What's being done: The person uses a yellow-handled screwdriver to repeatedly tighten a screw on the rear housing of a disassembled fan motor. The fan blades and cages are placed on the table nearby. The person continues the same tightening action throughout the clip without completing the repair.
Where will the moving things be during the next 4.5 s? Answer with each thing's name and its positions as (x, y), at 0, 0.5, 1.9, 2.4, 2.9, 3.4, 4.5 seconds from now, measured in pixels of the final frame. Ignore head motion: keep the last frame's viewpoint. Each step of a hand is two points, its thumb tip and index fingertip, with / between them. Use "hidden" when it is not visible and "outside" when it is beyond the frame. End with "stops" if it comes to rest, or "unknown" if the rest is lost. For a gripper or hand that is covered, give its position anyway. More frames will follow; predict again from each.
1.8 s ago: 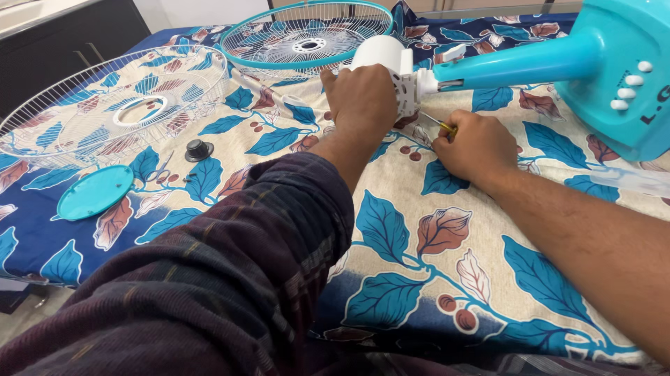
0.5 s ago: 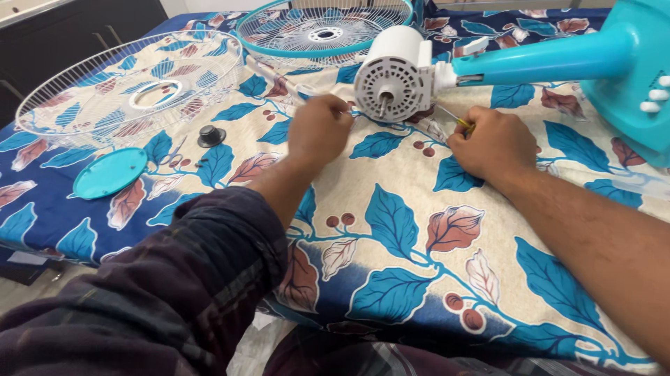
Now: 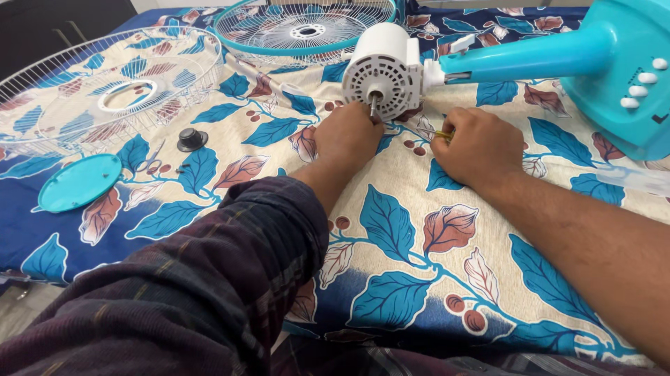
yellow-handled screwdriver: (442, 134) (438, 138) (441, 145) (437, 142) (445, 146) (414, 130) (383, 121)
small metal screw: hidden hidden hidden (389, 126) (385, 132) hidden (378, 86)
left hand: (380, 125)/(367, 126) (322, 116)/(317, 117) (264, 127)/(269, 129) (384, 105)/(388, 113) (385, 138)/(376, 155) (384, 176)/(360, 137) (378, 150)/(374, 119)
right hand: (438, 139)/(451, 132) (434, 143)/(445, 136) (427, 158)/(443, 144) (427, 150)/(440, 144) (440, 155)/(439, 132) (403, 127)/(401, 123) (387, 100)/(376, 110)

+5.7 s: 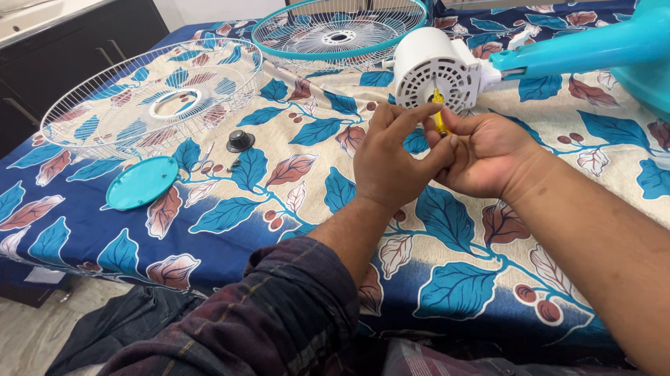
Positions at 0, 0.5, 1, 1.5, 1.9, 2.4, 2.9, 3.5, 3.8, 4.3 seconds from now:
yellow-handled screwdriver: (439, 109) (438, 109) (443, 104) (452, 113) (440, 97) (438, 94) (447, 105) (446, 88) (443, 88) (446, 96)
left hand: (452, 143)/(438, 105) (428, 115)/(421, 115) (441, 81)/(435, 105) (454, 82)/(442, 103) (439, 76)/(441, 92) (432, 75)/(436, 93) (447, 78)/(439, 93) (416, 84)/(425, 105) (436, 100)/(433, 111) (437, 104)/(435, 113)
right hand: (449, 109)/(431, 115) (445, 109)/(439, 118) (436, 100)/(432, 110) (438, 102)/(441, 107) (459, 98)/(441, 106) (446, 91)/(433, 105) (440, 95)/(442, 106) (461, 82)/(445, 87) (455, 82)/(445, 90) (439, 100)/(443, 107)

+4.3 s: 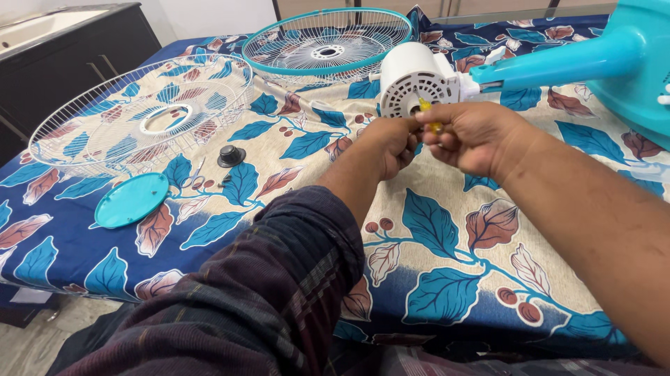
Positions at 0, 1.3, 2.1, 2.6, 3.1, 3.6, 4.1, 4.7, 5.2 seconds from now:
yellow-handled screwdriver: (427, 110) (431, 118) (426, 106) (437, 113) (437, 130) (436, 113) (432, 111) stops
left hand: (421, 117)/(419, 125) (428, 100)/(410, 113) (421, 116)/(418, 128) (423, 113)/(424, 133) (436, 103)/(413, 111) (427, 93)/(425, 108) (427, 114)/(418, 132) (425, 117)/(418, 136) (424, 112)/(424, 136)
right hand: (421, 114)/(425, 120) (412, 118)/(425, 127) (440, 101)/(422, 111) (434, 115)/(437, 120) (420, 119)/(437, 119) (450, 107)/(430, 110) (431, 100)/(427, 116) (436, 104)/(428, 120) (428, 104)/(432, 115)

